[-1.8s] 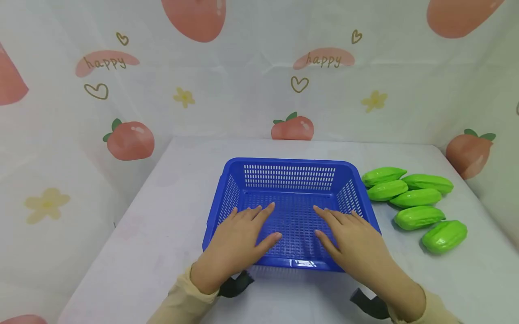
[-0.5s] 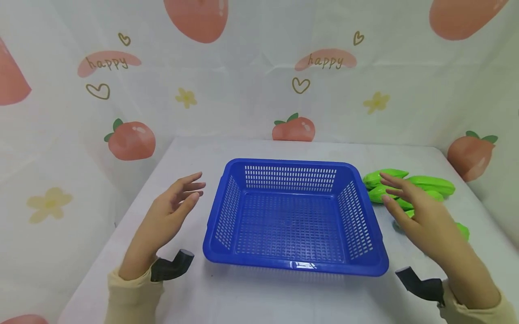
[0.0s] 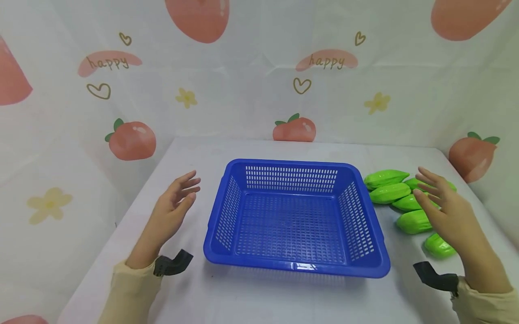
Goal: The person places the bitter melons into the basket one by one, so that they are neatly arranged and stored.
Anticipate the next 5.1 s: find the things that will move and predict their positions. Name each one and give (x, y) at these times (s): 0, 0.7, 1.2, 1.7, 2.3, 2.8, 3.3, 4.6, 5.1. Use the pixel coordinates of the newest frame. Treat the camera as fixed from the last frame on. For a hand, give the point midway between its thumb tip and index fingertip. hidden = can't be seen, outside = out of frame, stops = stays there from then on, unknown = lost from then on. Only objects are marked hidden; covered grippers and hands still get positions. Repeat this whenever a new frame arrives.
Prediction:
left hand: (193, 184) (201, 189) (206, 191) (212, 195) (213, 192) (213, 192) (216, 194) stops
right hand: (417, 181) (445, 196) (460, 210) (453, 214) (459, 222) (451, 224) (450, 225) unknown

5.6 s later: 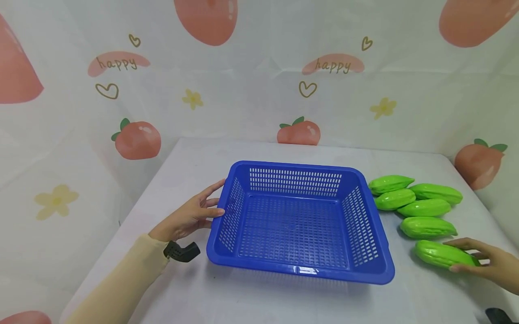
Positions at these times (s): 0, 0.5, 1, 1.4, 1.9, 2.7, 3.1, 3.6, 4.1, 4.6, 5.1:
green bitter melon: (446, 256) (442, 231) (416, 200) (389, 179) (335, 176) (281, 204) (268, 198) (258, 200) (256, 207) (251, 206) (250, 208)
right hand: (448, 257) (448, 236) (422, 202) (391, 178) (336, 173) (277, 185) (264, 181) (256, 186) (254, 193) (250, 193) (249, 195)

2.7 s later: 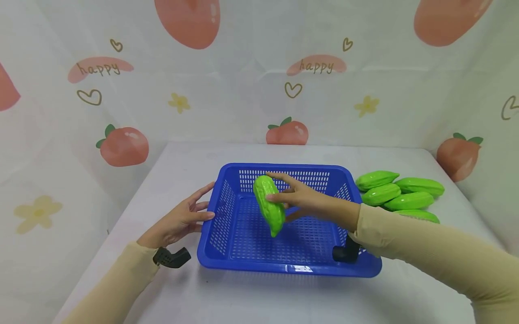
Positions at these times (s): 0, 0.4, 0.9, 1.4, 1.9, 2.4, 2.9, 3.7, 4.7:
green bitter melon: (270, 204) (257, 198) (248, 201) (246, 209) (242, 208) (240, 209) stops
right hand: (266, 185) (253, 182) (245, 187) (244, 195) (240, 195) stops

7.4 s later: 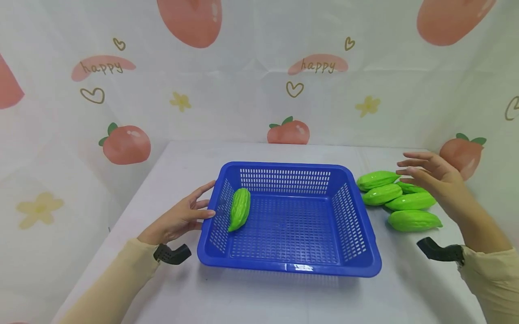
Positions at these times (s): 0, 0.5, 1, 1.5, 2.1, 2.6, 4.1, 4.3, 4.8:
green bitter melon: (414, 221) (414, 221) (414, 221) (412, 223) (406, 226) (404, 217) (337, 165) (321, 165) (289, 180)
right hand: (407, 165) (423, 191) (420, 206) (414, 216) (403, 222) (402, 211) (336, 158) (318, 160) (284, 173)

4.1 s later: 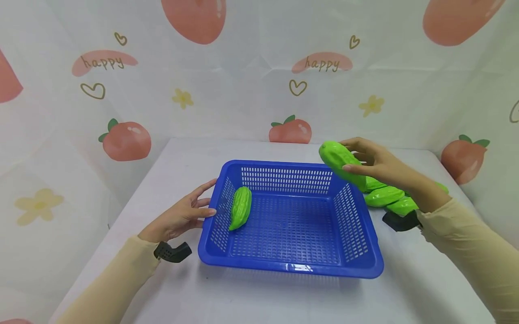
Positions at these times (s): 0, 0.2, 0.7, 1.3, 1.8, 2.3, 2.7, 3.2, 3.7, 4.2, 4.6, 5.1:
green bitter melon: (343, 165) (325, 165) (292, 180) (276, 198) (267, 205) (266, 208) (263, 207) stops
right hand: (339, 158) (321, 159) (286, 172) (266, 182) (260, 189) (260, 194) stops

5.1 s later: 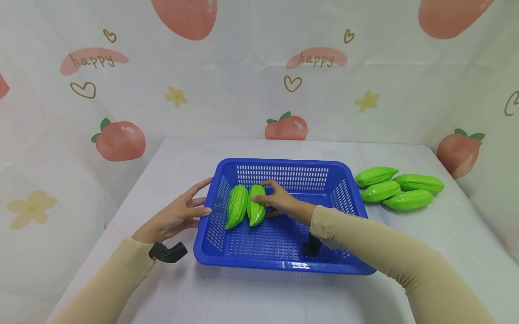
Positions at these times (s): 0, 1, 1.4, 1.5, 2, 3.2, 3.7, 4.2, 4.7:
right hand: (254, 192) (254, 192) (254, 192) (254, 192) (255, 192) (255, 192) (255, 192) (257, 190) (271, 169)

